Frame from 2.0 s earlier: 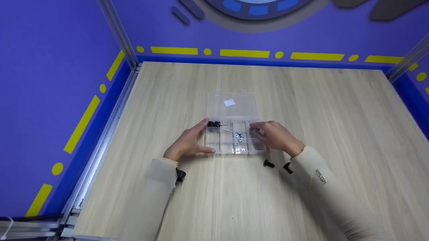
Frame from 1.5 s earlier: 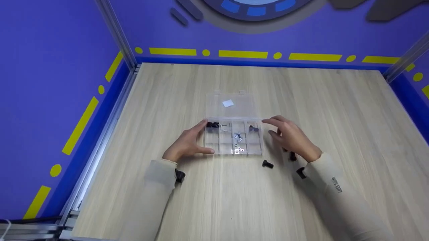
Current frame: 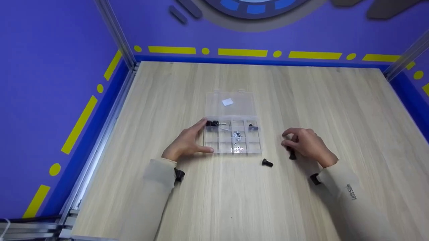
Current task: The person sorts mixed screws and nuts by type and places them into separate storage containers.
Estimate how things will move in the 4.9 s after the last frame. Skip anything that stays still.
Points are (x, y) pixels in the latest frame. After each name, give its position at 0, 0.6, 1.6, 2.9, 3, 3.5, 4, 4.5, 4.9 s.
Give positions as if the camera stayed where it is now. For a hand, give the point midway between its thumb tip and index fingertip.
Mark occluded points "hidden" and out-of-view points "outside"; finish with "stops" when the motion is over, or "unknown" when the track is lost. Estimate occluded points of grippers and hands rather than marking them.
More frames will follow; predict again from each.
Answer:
black screw: (288, 147) hidden (256, 123) (250, 122) stops
right hand: (284, 142) (281, 142) (261, 127) (252, 125) (252, 125) (252, 125) (255, 124) (271, 128) (286, 142)

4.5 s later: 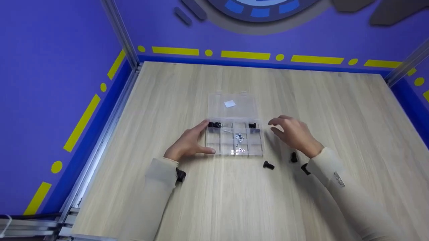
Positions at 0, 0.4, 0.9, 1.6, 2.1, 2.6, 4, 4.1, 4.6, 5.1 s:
black screw: (294, 157) (294, 157) (294, 157) (295, 159) (296, 156) (299, 153) (271, 126) (268, 125) (260, 122) (253, 125)
right hand: (272, 130) (288, 145) (292, 155) (290, 156) (292, 160) (298, 158) (270, 130) (268, 129) (262, 125) (256, 129)

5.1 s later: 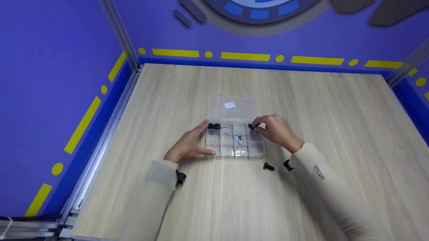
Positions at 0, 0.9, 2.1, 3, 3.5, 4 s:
right hand: (256, 130) (254, 131) (261, 138) (270, 166) (269, 171) (268, 171)

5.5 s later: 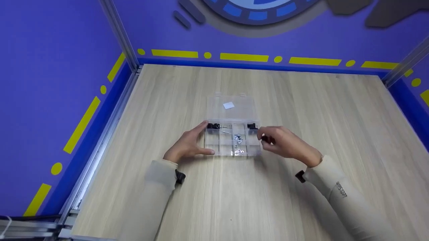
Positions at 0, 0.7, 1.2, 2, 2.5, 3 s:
black screw: (266, 139) (254, 122) (252, 123) stops
right hand: (265, 145) (255, 124) (253, 126) (256, 129) (255, 129) (269, 120)

